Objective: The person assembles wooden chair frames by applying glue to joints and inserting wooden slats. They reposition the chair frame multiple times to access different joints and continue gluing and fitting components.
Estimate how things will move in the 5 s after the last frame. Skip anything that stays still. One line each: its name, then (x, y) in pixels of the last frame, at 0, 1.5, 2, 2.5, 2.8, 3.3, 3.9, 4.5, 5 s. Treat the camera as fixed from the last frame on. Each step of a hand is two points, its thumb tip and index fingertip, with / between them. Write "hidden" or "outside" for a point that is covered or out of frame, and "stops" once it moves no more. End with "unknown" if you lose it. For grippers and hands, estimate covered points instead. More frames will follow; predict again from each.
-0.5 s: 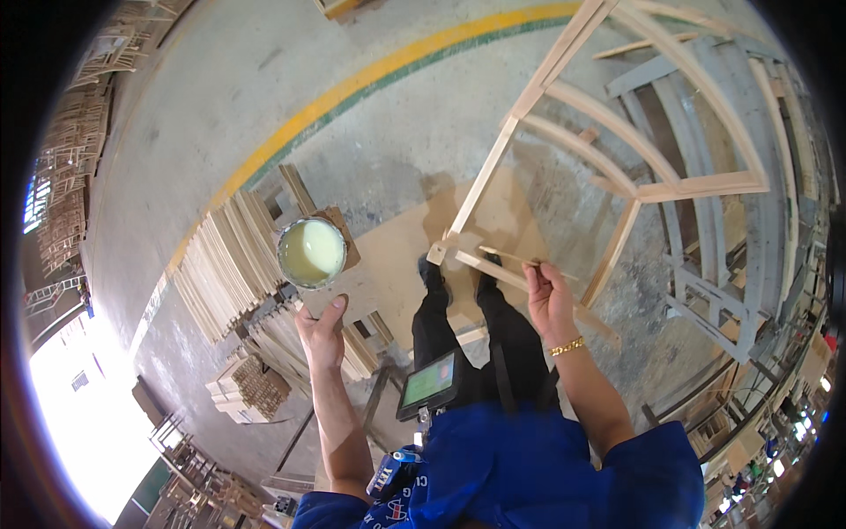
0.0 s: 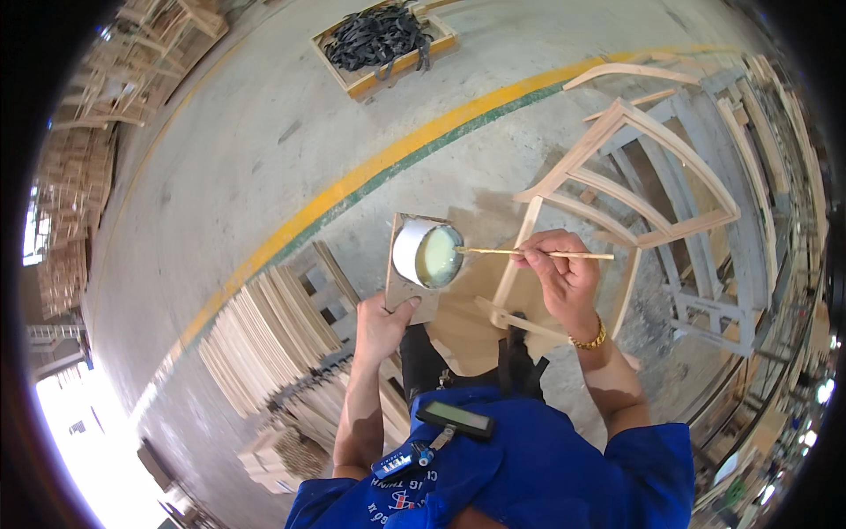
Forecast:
glue cup on a wooden board: (424, 257) (573, 29) (711, 168) (716, 264) (706, 249) stops
thin glue applicator stick: (534, 253) (545, 96) (504, 153) (556, 148) (560, 158) (564, 158) (564, 158) (567, 155) (550, 156)
left hand: (412, 302)/(412, 297) (541, 16)/(548, 22) (688, 134)/(697, 149) (721, 229)/(714, 238) (715, 218)/(706, 229) (710, 209)/(703, 223) stops
right hand: (534, 250)/(537, 246) (558, 99)/(587, 109) (499, 133)/(500, 144) (551, 135)/(554, 141) (556, 144)/(555, 150) (563, 147)/(558, 151) (562, 144)/(559, 148) (565, 142)/(561, 146) (542, 143)/(539, 148)

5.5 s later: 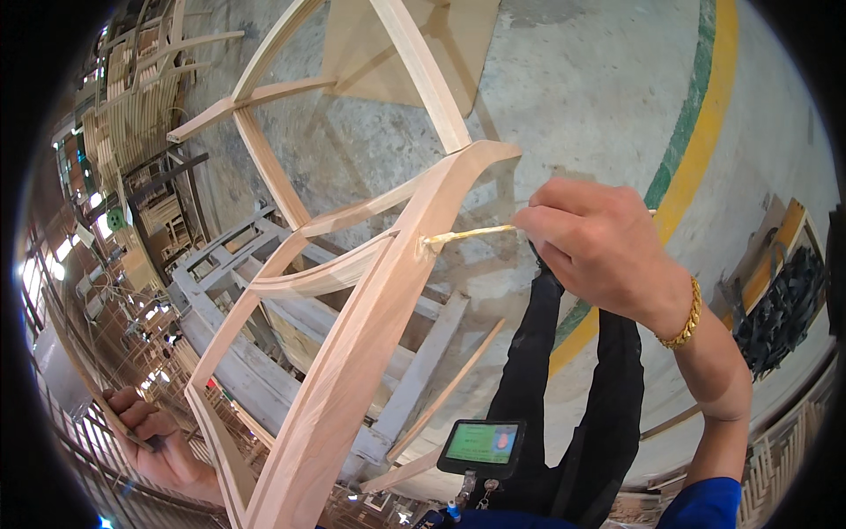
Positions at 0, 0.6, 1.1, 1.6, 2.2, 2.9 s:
thin glue applicator stick: (502, 229) (479, 229) (484, 231) (473, 272) (475, 272) (505, 225)
right hand: (553, 235)/(552, 232) (544, 234)/(546, 230) (549, 235)/(535, 229) (499, 289)/(495, 277) (488, 302)/(486, 297) (466, 241)/(482, 244)

